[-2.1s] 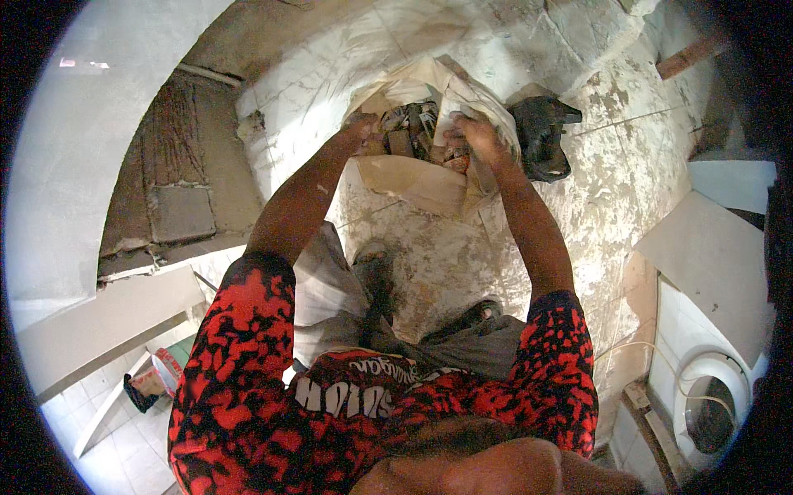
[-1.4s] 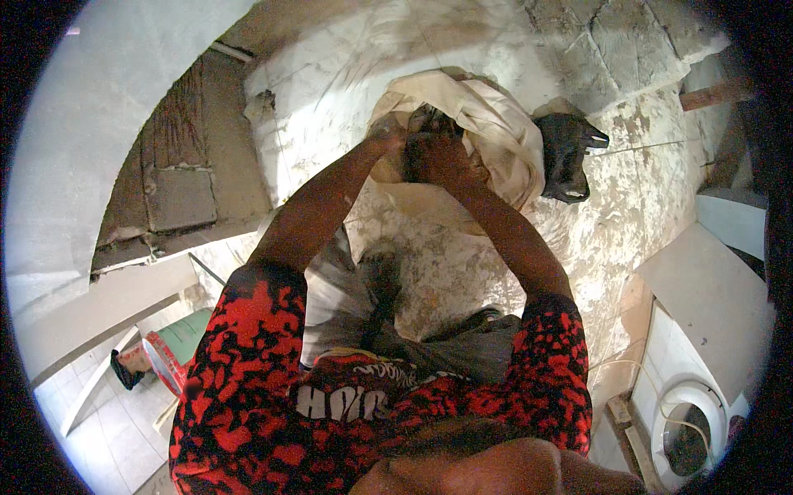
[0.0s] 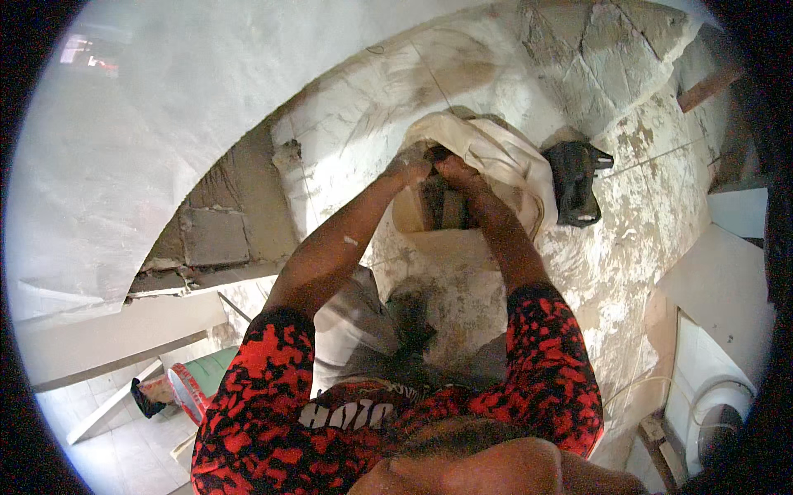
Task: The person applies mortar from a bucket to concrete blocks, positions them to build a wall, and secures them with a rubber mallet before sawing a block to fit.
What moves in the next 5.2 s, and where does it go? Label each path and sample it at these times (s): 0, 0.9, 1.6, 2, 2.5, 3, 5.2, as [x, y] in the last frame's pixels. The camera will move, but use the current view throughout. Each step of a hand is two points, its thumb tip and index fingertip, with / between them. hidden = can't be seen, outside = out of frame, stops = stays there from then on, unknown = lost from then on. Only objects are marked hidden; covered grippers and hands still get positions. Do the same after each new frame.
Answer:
cream cloth tool sack: [473, 183] [474, 202] [474, 202] [470, 191] [466, 188] [545, 217] hidden
bunch of long nails: hidden [463, 141] [470, 145] [424, 119] [472, 139] [530, 360] [400, 484]
left hand: [429, 163]/[430, 154] [473, 139]/[475, 134] [477, 146]/[480, 133] [448, 131]/[451, 123] [478, 140]/[479, 145] [541, 335]/[541, 340] [392, 486]/[396, 479]
right hand: [432, 170]/[431, 165] [491, 152]/[479, 154] [477, 156]/[471, 155] [476, 180]/[482, 174] [469, 189]/[469, 179] [595, 360]/[584, 355] [245, 486]/[246, 479]

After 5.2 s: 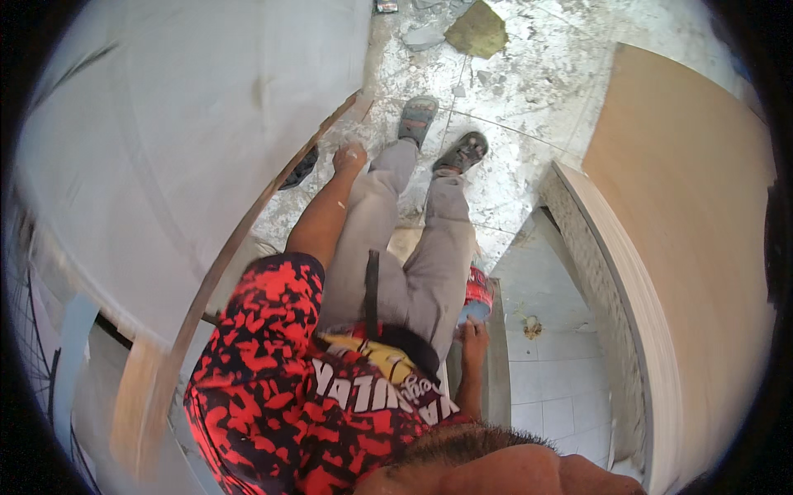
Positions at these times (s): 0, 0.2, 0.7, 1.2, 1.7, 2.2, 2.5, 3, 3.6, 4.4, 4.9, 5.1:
bunch of long nails: [352, 144] [378, 99] [463, 93] [707, 147] hidden hidden hidden hidden hidden hidden hidden hidden
left hand: [363, 144]/[357, 148] [376, 118]/[372, 117] [395, 102]/[387, 100] [696, 131]/[675, 109] unknown
right hand: [469, 324]/[469, 318] [490, 296]/[488, 295] [505, 261]/[503, 260] [716, 158]/[702, 136] unknown

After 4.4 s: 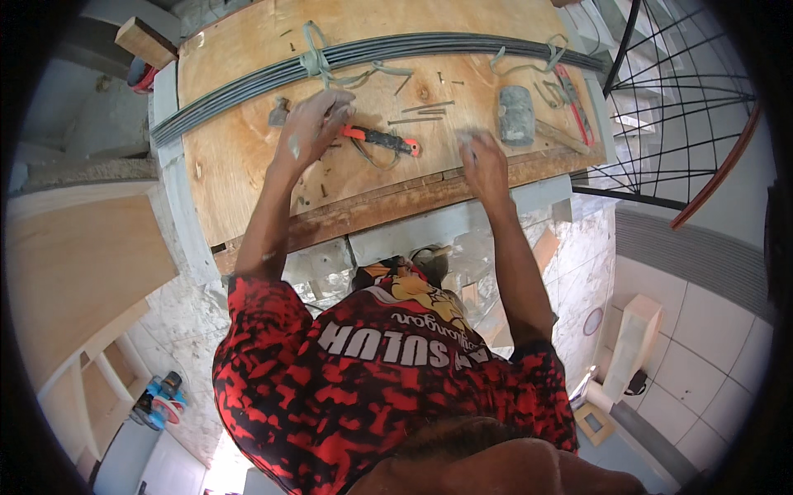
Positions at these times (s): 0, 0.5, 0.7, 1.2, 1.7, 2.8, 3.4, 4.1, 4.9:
orange-handled claw hammer: [351, 131] [351, 131] [351, 131] [351, 131] [351, 131] [325, 105] [479, 88] [554, 199] [530, 185]
long steel nail: hidden hidden hidden hidden [442, 84] [364, 164] [452, 241] [513, 208] [513, 201]
left hand: [348, 112]/[345, 102] [354, 168]/[356, 161] [399, 154]/[396, 145] [431, 218]/[428, 211] [431, 195]/[430, 190] [367, 180]/[351, 154] [444, 236]/[445, 233] [498, 194]/[493, 192] [501, 189]/[493, 185]
right hand: [464, 149]/[462, 139] [456, 111]/[453, 106] [459, 104]/[457, 100] [437, 87]/[426, 84] [440, 86]/[437, 78] [370, 145]/[364, 135] [487, 127]/[474, 101] [582, 229]/[576, 213] [573, 204]/[569, 197]

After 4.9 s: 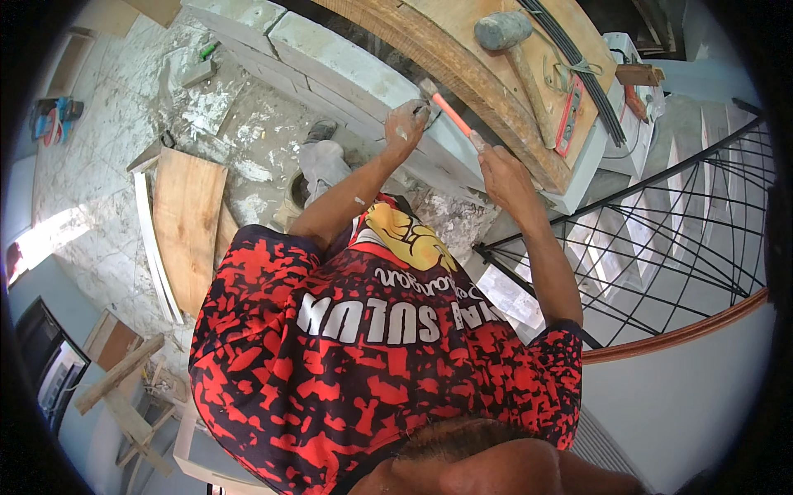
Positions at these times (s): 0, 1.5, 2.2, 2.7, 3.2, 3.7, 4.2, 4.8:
orange-handled claw hammer: [456, 120] [457, 118] [461, 126] [462, 128] [463, 124] [463, 155] [470, 117] outside
left hand: [428, 111]/[425, 109] [416, 112]/[410, 105] [415, 112]/[410, 105] [417, 115]/[412, 107] [414, 114]/[410, 106] [413, 116]/[410, 109] [395, 38]/[393, 43] outside/[397, 2]
right hand: [484, 159]/[484, 152] [488, 156]/[487, 146] [490, 158]/[491, 152] [489, 163]/[488, 156] [489, 165]/[490, 160] [471, 196]/[475, 181] [446, 161]/[466, 145] [431, 17]/[439, 7]

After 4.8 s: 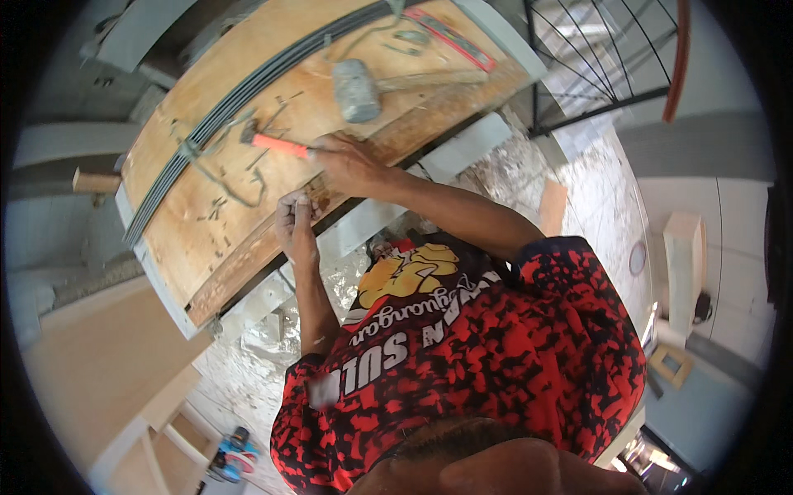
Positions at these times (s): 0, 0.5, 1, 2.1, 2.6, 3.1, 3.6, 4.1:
orange-handled claw hammer: [287, 147] [304, 159] [304, 159] [304, 159] [304, 159] [304, 159] [304, 159] hidden
left hand: [306, 199]/[307, 197] [409, 243]/[409, 242] [421, 269]/[420, 272] [515, 292]/[516, 289] [547, 277]/[546, 270] [561, 260]/[558, 256] [539, 316]/[534, 314] [545, 281]/[541, 285]
right hand: [327, 166]/[317, 156] [505, 191]/[503, 187] [598, 209]/[595, 209] [474, 211]/[465, 209] [465, 232]/[458, 230] [453, 242]/[448, 242] [511, 267]/[505, 259] [463, 307]/[453, 301]

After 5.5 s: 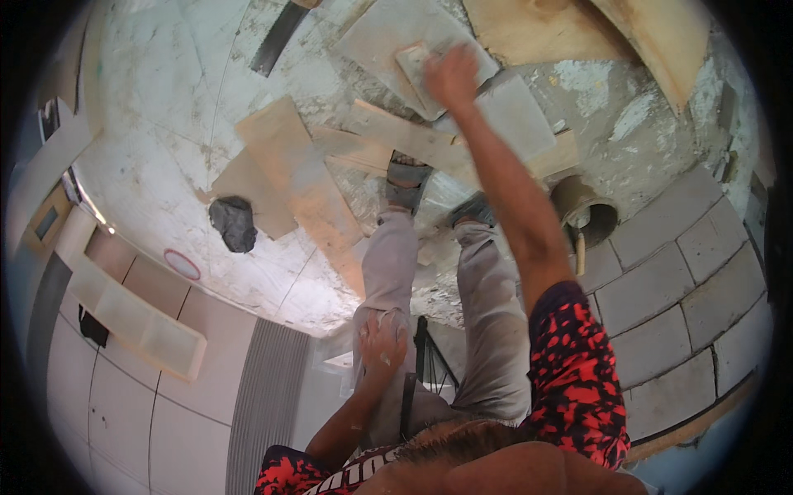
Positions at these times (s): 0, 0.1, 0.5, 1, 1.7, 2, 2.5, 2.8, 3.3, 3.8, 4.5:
cut light-grey concrete block: [514, 118] [514, 118] [481, 109] [472, 115] [553, 135] [574, 147] [639, 416] [716, 382] [662, 394] [605, 381] [610, 349]
long narrow plywood strip: [415, 139] [415, 139] [442, 160] [438, 171] [438, 171] [438, 171] hidden hidden hidden hidden hidden
small dusty offcut: [419, 74] [367, 88] [358, 107] [358, 107] [358, 107] [358, 107] hidden hidden hidden hidden hidden
left hand: [403, 332]/[391, 315] [404, 331]/[393, 314] [405, 333]/[395, 316] [396, 327]/[386, 310] [393, 318]/[380, 302] [395, 310]/[382, 288] [566, 338]/[659, 277] [699, 311]/[746, 244] [672, 339]/[676, 299] [607, 313]/[610, 290] [647, 267]/[651, 253]
right hand: [415, 63]/[443, 47] [390, 84]/[412, 63] [510, 69]/[531, 76] [490, 75]/[511, 74] [535, 181]/[568, 143] [542, 168]/[560, 136] [631, 376]/[707, 339] [666, 373]/[686, 344] [620, 376]/[638, 369] [578, 370]/[595, 378] [591, 337]/[607, 343]

